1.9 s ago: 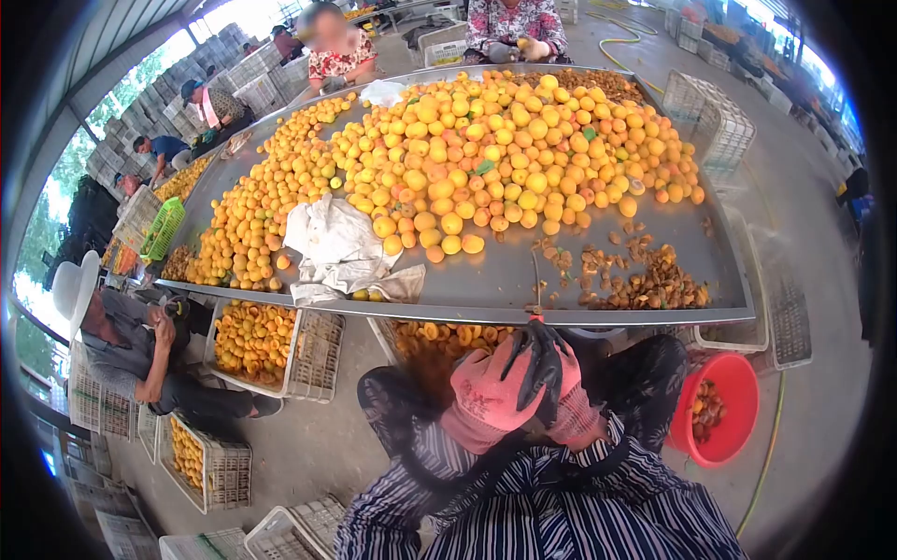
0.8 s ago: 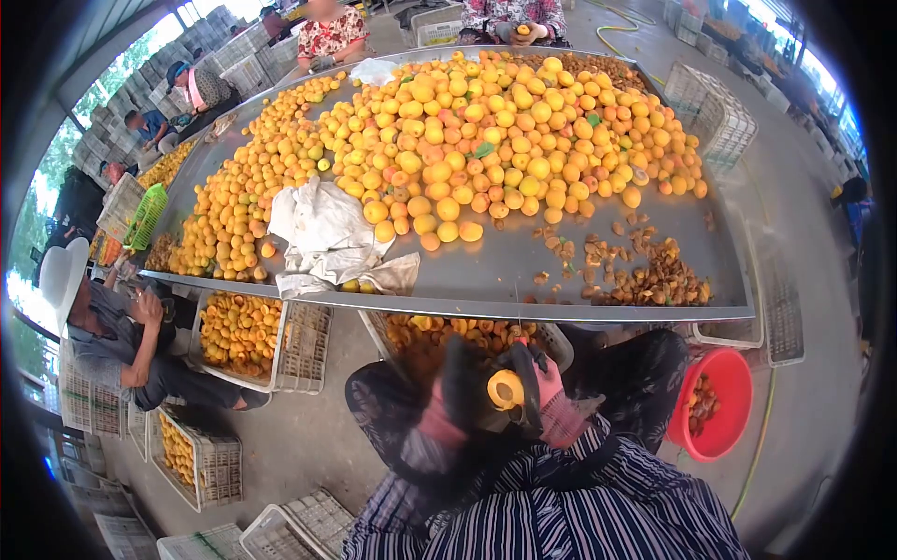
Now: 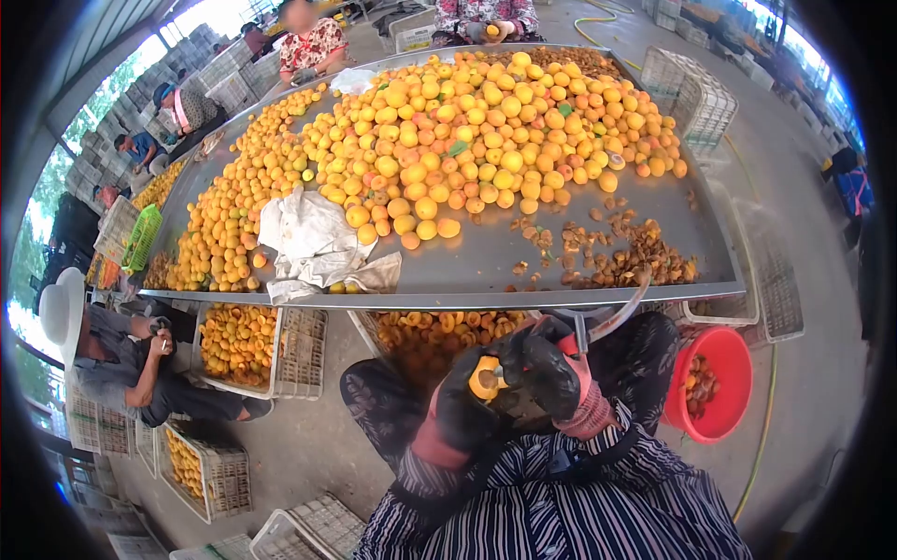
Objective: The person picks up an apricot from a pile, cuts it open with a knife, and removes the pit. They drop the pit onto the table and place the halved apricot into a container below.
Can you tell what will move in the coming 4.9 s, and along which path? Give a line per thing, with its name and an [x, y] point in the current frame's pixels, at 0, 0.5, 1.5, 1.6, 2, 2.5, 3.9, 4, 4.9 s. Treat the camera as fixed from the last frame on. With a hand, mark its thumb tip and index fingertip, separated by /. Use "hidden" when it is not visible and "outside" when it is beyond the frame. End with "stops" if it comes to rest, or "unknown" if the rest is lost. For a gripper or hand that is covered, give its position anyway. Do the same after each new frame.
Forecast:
red-handled curved knife: [576, 337] [562, 373] [607, 301] [615, 282] [619, 289] [566, 307] [619, 271] [612, 275] [608, 280]
apricot half with pit: [485, 378] [471, 370] [520, 315] [526, 306] [550, 282] [549, 250] [498, 290] [494, 336] hidden
orange apricot: [448, 227] [448, 227] [448, 227] [448, 227] [448, 227] [448, 227] [448, 227] [448, 227] [443, 266]
left hand: [480, 364]/[495, 349] [472, 354]/[477, 336] [540, 323]/[537, 281] [545, 318]/[541, 272] [565, 303]/[566, 250] [563, 247]/[557, 233] [503, 269]/[511, 270] [499, 329]/[503, 301] [468, 230]/[468, 223]
right hand: [532, 355]/[522, 344] [519, 388]/[515, 354] [571, 317]/[555, 307] [581, 297]/[562, 289] [587, 294]/[571, 278] [556, 305]/[547, 259] [589, 266]/[585, 246] [582, 267]/[579, 248] [582, 282]/[585, 264]

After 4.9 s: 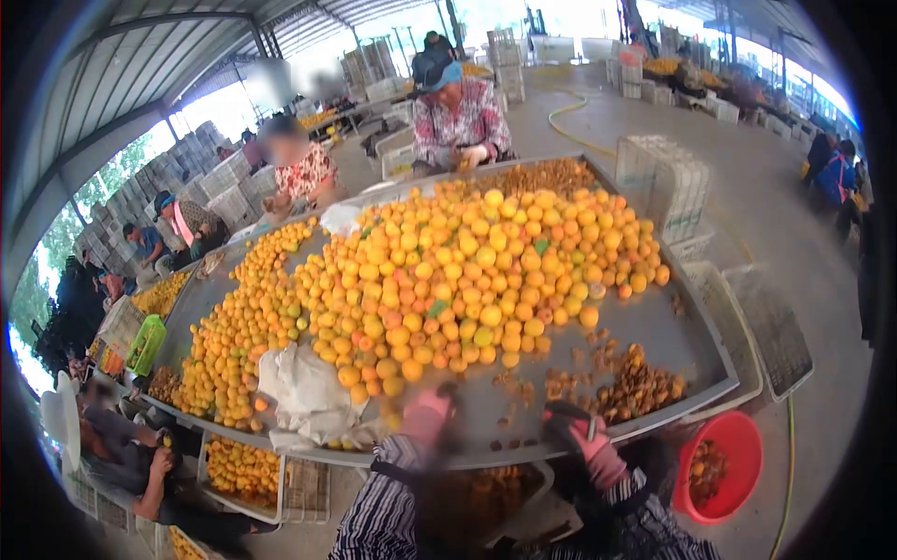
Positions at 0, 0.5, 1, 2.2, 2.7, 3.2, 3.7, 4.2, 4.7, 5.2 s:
red-handled curved knife: [589, 424] [519, 462] [474, 495] [462, 528] [455, 525] [455, 521] [456, 524] [484, 504] [469, 471] [462, 489]
orange apricot: [427, 439] [419, 479] [423, 499] [428, 514] [414, 501] [418, 498] [416, 499] [418, 507] [442, 510] [461, 512]
left hand: [450, 396]/[450, 386] [403, 478]/[415, 458] [391, 510]/[411, 495] [415, 525]/[432, 495] [400, 508]/[413, 483] [397, 502]/[421, 482] [397, 505]/[417, 487] [395, 504]/[438, 493] [465, 511]/[462, 499] [505, 555]/[501, 527]
right hand: [562, 431]/[565, 413] [524, 484]/[527, 454] [488, 521]/[481, 493] [480, 545]/[473, 529] [469, 545]/[477, 523] [469, 543]/[474, 520] [471, 545]/[477, 516] [490, 532]/[492, 501] [468, 507]/[474, 480] [467, 515]/[462, 494]

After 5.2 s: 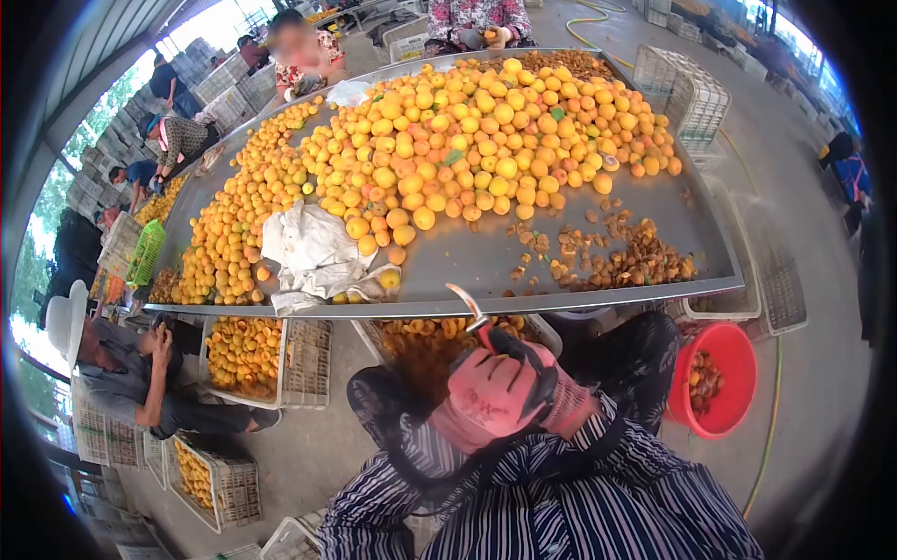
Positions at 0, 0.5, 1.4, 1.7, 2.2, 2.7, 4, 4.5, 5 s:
red-handled curved knife: [481, 326] [487, 320] [577, 325] [570, 362] [573, 340] [565, 301] [664, 299] [692, 282] [693, 285]
left hand: [529, 404]/[528, 362] [428, 353]/[434, 336] [461, 352]/[495, 351] [455, 342]/[493, 341] [480, 356]/[482, 340] [540, 279]/[532, 252] [483, 367]/[477, 363] [546, 356]/[542, 353] [560, 355]/[558, 355]
right hand: [484, 360]/[481, 331] [485, 359]/[484, 331] [526, 335]/[513, 331] [518, 378]/[505, 353] [531, 360]/[518, 345] [529, 303]/[524, 275] [628, 286]/[617, 274] [658, 280]/[647, 280] [661, 288]/[650, 280]

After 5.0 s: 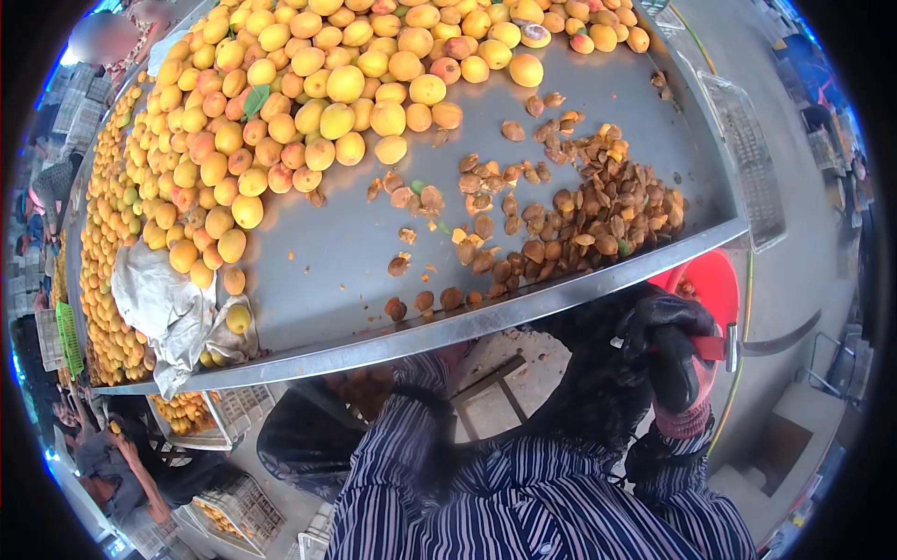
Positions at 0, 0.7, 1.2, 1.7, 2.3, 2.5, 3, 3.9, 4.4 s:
red-handled curved knife: [725, 347] [694, 316] [702, 320] [711, 325] [704, 347] [687, 338] [691, 295] [551, 60] [511, 114]
heap of brown apricot pits: [600, 210] [600, 210] [600, 210] [600, 210] [600, 210] [600, 210] [600, 210] [552, 196] [558, 221]
left hand: [496, 343]/[494, 333] [498, 325]/[499, 318] [513, 320]/[517, 314] [522, 310]/[528, 303] [482, 349]/[490, 327] [462, 355]/[472, 323] [224, 228]/[217, 223] [469, 192]/[444, 152] [399, 180]/[378, 145]
right hand: [664, 331]/[647, 314] [635, 313]/[615, 288] [646, 310]/[629, 291] [659, 313]/[644, 298] [651, 346]/[636, 320] [647, 339]/[632, 321] [650, 294]/[634, 268] [536, 77]/[548, 76] [515, 127]/[515, 110]

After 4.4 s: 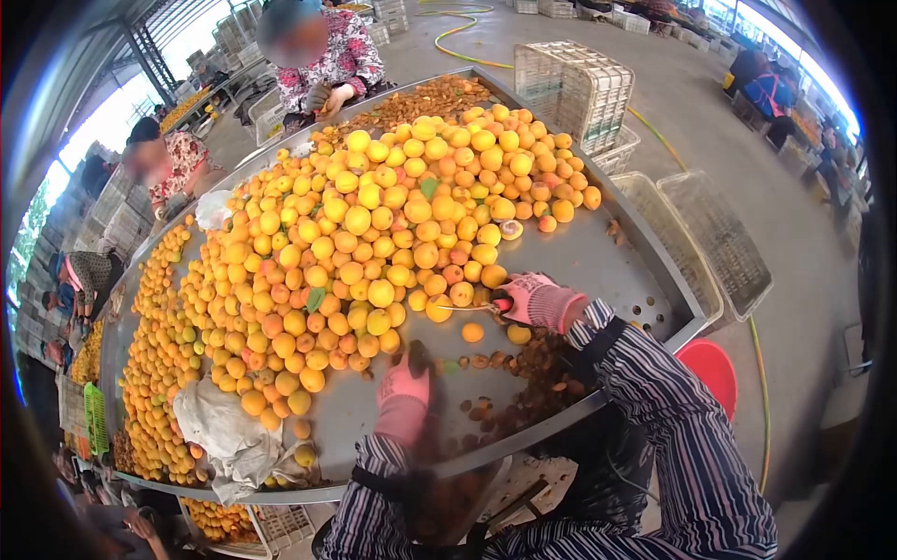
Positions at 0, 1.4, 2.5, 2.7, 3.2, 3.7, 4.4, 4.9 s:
red-handled curved knife: [498, 305] [589, 307] [554, 302] [599, 192] [585, 189] [498, 236] [535, 182] [473, 253]
yellow apricot: [493, 276] [493, 276] [532, 366] [499, 393] [482, 391] [469, 399] hidden hidden
heap of brown apricot pits: [540, 375] [610, 344] [609, 326] stops
left hand: [426, 365]/[409, 340] [595, 361]/[582, 336] [517, 360]/[524, 349] [507, 378]/[516, 365] [480, 372]/[491, 365] [466, 382]/[476, 381] [593, 394]/[587, 370] [512, 411]/[500, 399]
right hand: [500, 315]/[500, 300] [594, 321]/[595, 309] [568, 326]/[559, 310] [589, 208]/[593, 200] [572, 200]/[572, 202] [496, 258]/[500, 240] [525, 198]/[533, 201] [464, 273]/[468, 258]

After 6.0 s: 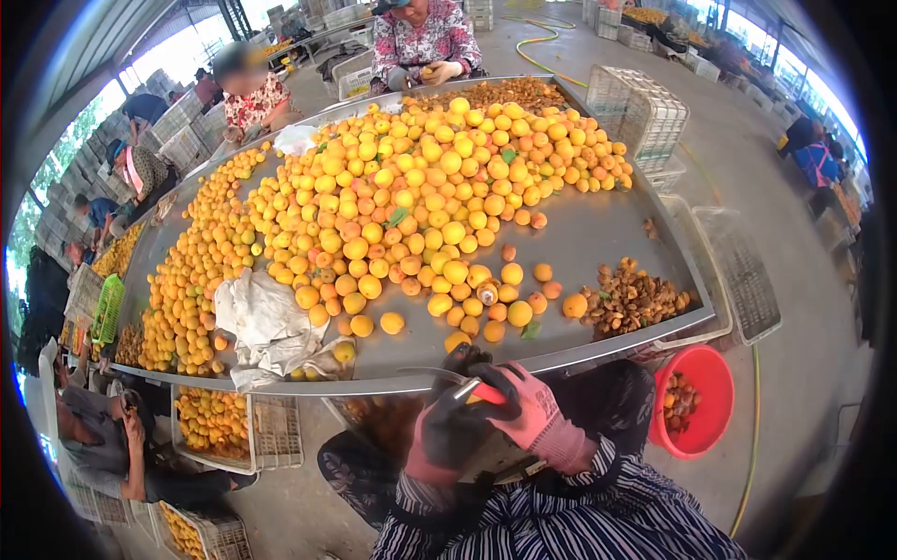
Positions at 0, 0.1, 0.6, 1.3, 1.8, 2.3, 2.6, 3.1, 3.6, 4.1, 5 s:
red-handled curved knife: [472, 388] [480, 412] [544, 392] [486, 469] [486, 470] [473, 463] [476, 468] [471, 459] [466, 451] [453, 457] [441, 445]
yellow apricot: [472, 396] [469, 402] [448, 430] [432, 451] [426, 454] [432, 452] [424, 453] [432, 443] [429, 438] [426, 432] hidden
left hand: [457, 389]/[466, 358] [458, 408]/[471, 381] [449, 441]/[442, 402] [433, 464]/[428, 421] [428, 466]/[421, 426] [434, 454]/[444, 427] [397, 449]/[414, 420] [406, 442]/[419, 415] [409, 438]/[435, 416] [409, 437]/[424, 421] [487, 492]/[476, 466]
right hand: [480, 414]/[480, 367] [486, 428]/[486, 379] [551, 426]/[542, 404] [504, 486]/[492, 479] [501, 491]/[494, 478] [502, 484]/[491, 467] [505, 488]/[493, 471] [498, 483]/[492, 464] [495, 472]/[488, 445] [480, 468]/[461, 469] [472, 489]/[455, 466]

